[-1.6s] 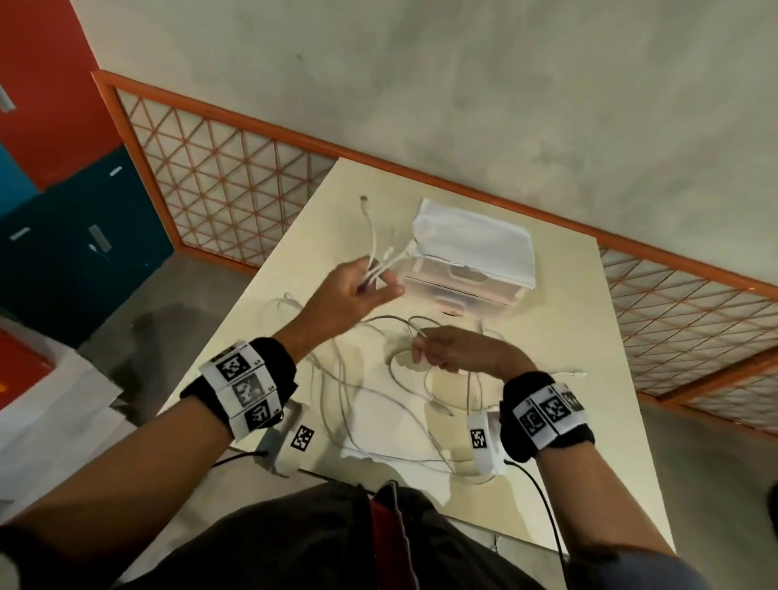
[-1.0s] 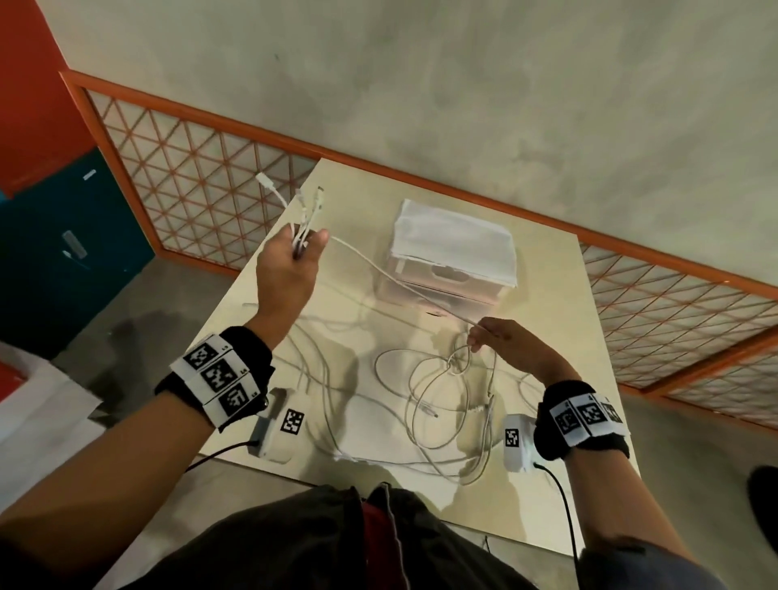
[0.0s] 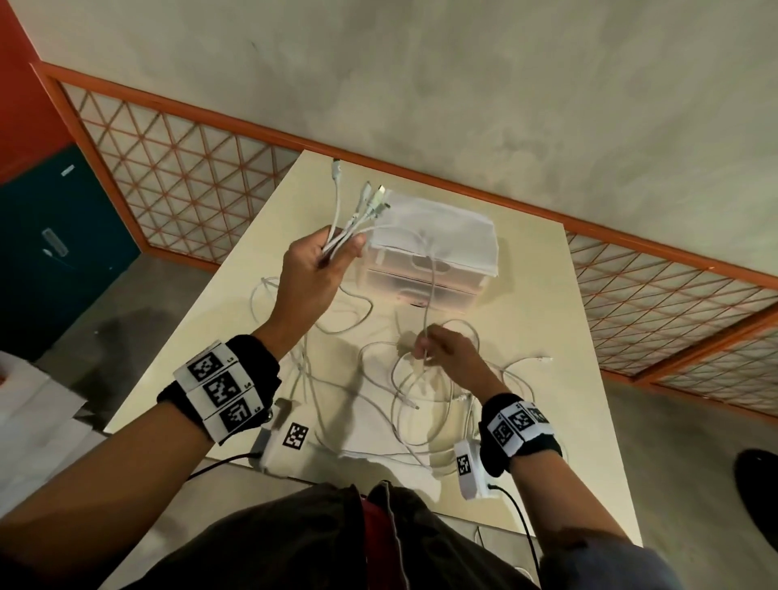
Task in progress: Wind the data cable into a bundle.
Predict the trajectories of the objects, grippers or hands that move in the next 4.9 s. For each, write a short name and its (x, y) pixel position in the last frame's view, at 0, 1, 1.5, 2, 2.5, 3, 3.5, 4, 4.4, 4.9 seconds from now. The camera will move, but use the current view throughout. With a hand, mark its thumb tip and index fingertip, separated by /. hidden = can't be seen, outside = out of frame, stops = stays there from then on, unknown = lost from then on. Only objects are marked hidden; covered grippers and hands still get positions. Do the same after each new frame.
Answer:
bunch of white data cables: (379, 350) (377, 385) (349, 375) (346, 362) (352, 351) (351, 346) (365, 357) (370, 343) (360, 367) (383, 357)
left hand: (357, 233)/(356, 255) (349, 321)/(335, 346) (340, 305)/(323, 332) (354, 282)/(363, 294) (378, 283)/(376, 302) (361, 242)/(361, 266) (314, 222)/(315, 247) (381, 290)/(372, 294) (317, 236)/(304, 254) (405, 302)/(402, 323)
right hand: (427, 342)/(421, 352) (452, 379)/(448, 377) (387, 403)/(389, 391) (381, 303)/(377, 309) (402, 237)/(412, 242) (351, 326)/(354, 317) (436, 324)/(433, 340) (410, 320)/(406, 314) (460, 318)/(455, 337) (436, 282)/(424, 301)

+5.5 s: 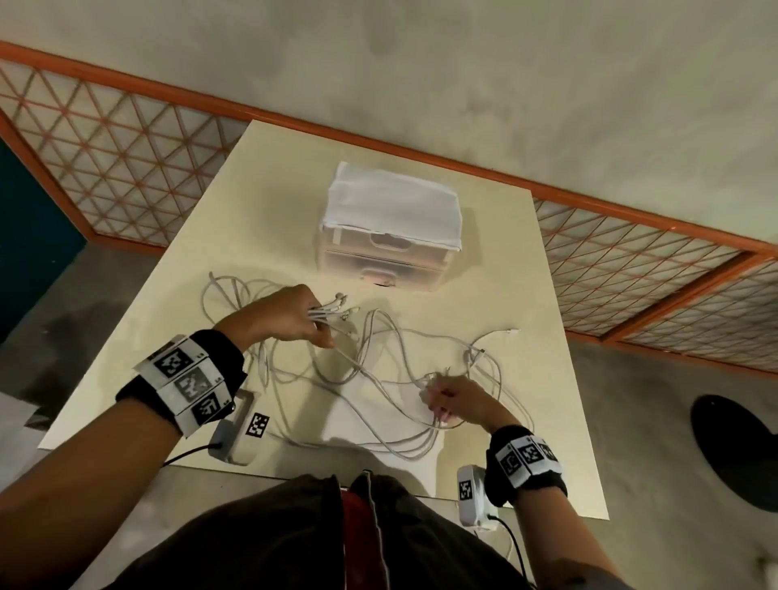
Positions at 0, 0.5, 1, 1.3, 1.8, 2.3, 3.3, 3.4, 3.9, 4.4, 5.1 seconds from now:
bunch of white data cables: (360, 359) (365, 351) (374, 349) (385, 348) (382, 348) (385, 329) (392, 321) stops
left hand: (335, 344)/(324, 341) (354, 337)/(337, 343) (388, 326)/(357, 337) (388, 351)/(377, 354) (385, 351)/(366, 315) (378, 253)/(360, 274) (408, 252)/(414, 267) (407, 251)/(414, 266) (413, 253)/(421, 261) (415, 257)/(420, 279) (410, 237)/(415, 258)
right hand: (428, 396)/(433, 406) (448, 345)/(447, 346) (433, 366)/(430, 366) (446, 335)/(437, 339) (441, 254)/(449, 262) (422, 246)/(432, 258) (432, 202)/(437, 193) (432, 202)/(431, 194) (419, 207)/(423, 206) (430, 210)/(430, 213) (416, 227)/(414, 226)

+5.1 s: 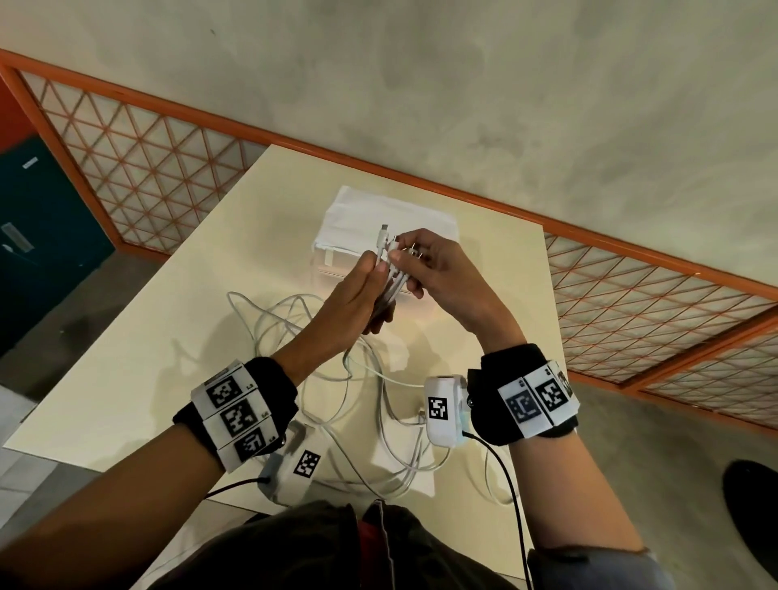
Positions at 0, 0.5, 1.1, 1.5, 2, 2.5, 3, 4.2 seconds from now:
bunch of white data cables: (365, 348) (360, 345) (357, 343) (364, 346) (362, 347) (353, 319) (385, 362) (369, 304)
left hand: (386, 262)/(390, 284) (387, 270)/(396, 284) (377, 277)/(403, 277) (387, 267)/(396, 284) (403, 279)/(409, 298) (351, 200)/(358, 231) (382, 316)/(353, 286) (313, 255)/(296, 258)
right hand: (393, 252)/(393, 251) (393, 252)/(393, 237) (394, 250)/(397, 247) (386, 248)/(391, 232) (381, 242)/(389, 219) (315, 329)/(340, 352) (382, 324)/(407, 342) (409, 329)/(438, 333)

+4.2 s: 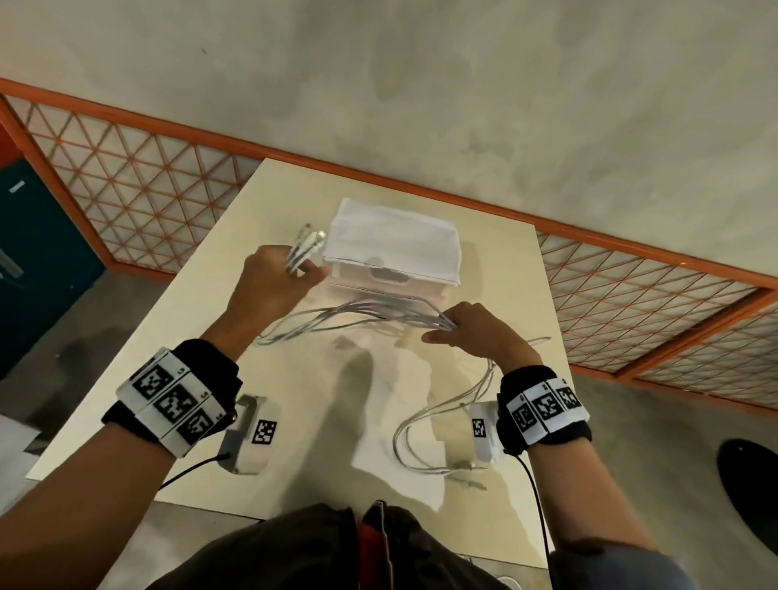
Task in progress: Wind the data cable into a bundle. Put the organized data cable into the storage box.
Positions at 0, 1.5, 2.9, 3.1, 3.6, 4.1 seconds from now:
bunch of white data cables: (383, 314) (412, 293) (370, 358) (361, 372) (351, 301) (371, 358)
left hand: (328, 270)/(311, 273) (390, 192)/(359, 243) (364, 246)/(356, 273) (380, 243)/(366, 282) (266, 198)/(282, 233) (355, 257)/(367, 298)
right hand: (422, 335)/(451, 337) (431, 314)/(436, 269) (460, 400)/(459, 352) (385, 360)/(385, 298) (343, 295)/(358, 320) (372, 268)/(408, 295)

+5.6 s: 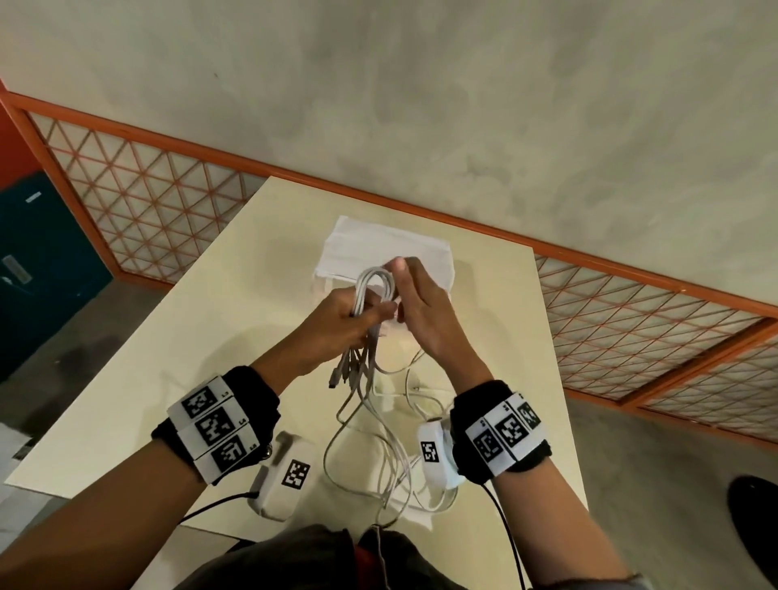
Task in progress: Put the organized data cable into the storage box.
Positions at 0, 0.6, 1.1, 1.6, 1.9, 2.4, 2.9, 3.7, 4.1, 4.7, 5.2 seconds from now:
bunch of white data cables: (365, 350) (370, 359) (354, 330) (337, 303) (321, 301) (313, 322) (332, 317) (367, 313) (368, 319) (372, 321) (375, 345)
left hand: (395, 302)/(383, 322) (406, 324)/(407, 349) (365, 267)/(368, 293) (330, 232)/(338, 258) (302, 224)/(316, 254) (278, 213)/(292, 244) (358, 241)/(354, 272) (389, 270)/(394, 306) (397, 283)/(383, 314) (390, 273)/(395, 329) (417, 286)/(400, 354)
right hand: (397, 261)/(383, 277) (362, 274)/(382, 297) (351, 296)/(333, 313) (315, 341)/(324, 341) (318, 328)/(322, 330) (351, 361)/(340, 378) (365, 316)/(365, 322) (383, 325)/(389, 321) (388, 325)/(413, 347) (394, 276)/(409, 281) (412, 254)/(430, 248)

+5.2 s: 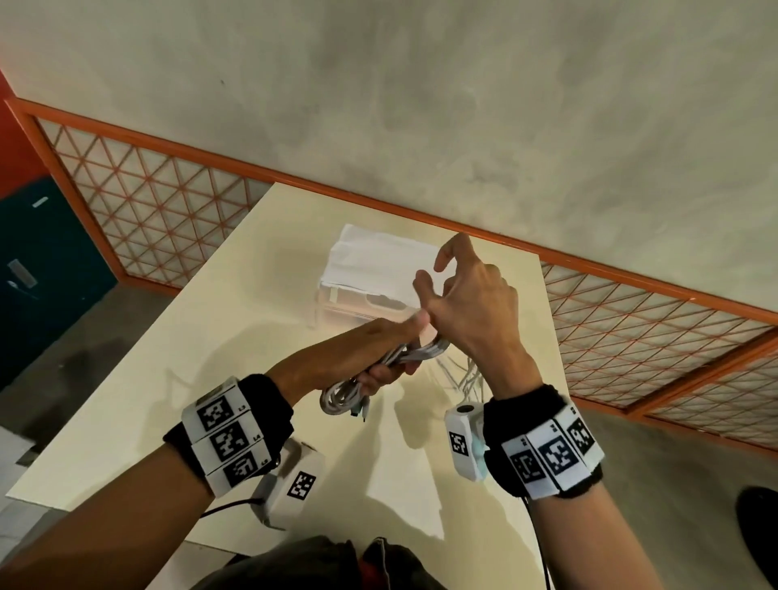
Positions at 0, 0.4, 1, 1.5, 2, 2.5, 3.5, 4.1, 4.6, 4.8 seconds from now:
bunch of white data cables: (383, 361) (363, 308) (369, 311) (356, 308) (319, 297) (320, 313) (372, 325) (376, 347) (375, 354) (376, 357)
left hand: (427, 303)/(408, 371) (376, 265)/(378, 310) (393, 276)/(383, 310) (370, 270)/(370, 307) (310, 234)/(315, 263) (328, 235)/(328, 265) (414, 292)/(398, 334) (409, 306)/(400, 353) (405, 294)/(402, 352) (396, 296)/(404, 351)
right hand: (421, 268)/(439, 262) (448, 292)/(422, 319) (387, 301)/(377, 311) (361, 326)/(377, 280) (338, 368)/(327, 315) (400, 357)/(388, 335) (398, 336)/(438, 297) (414, 302)/(421, 323) (406, 292)/(415, 279) (401, 298)/(413, 281)

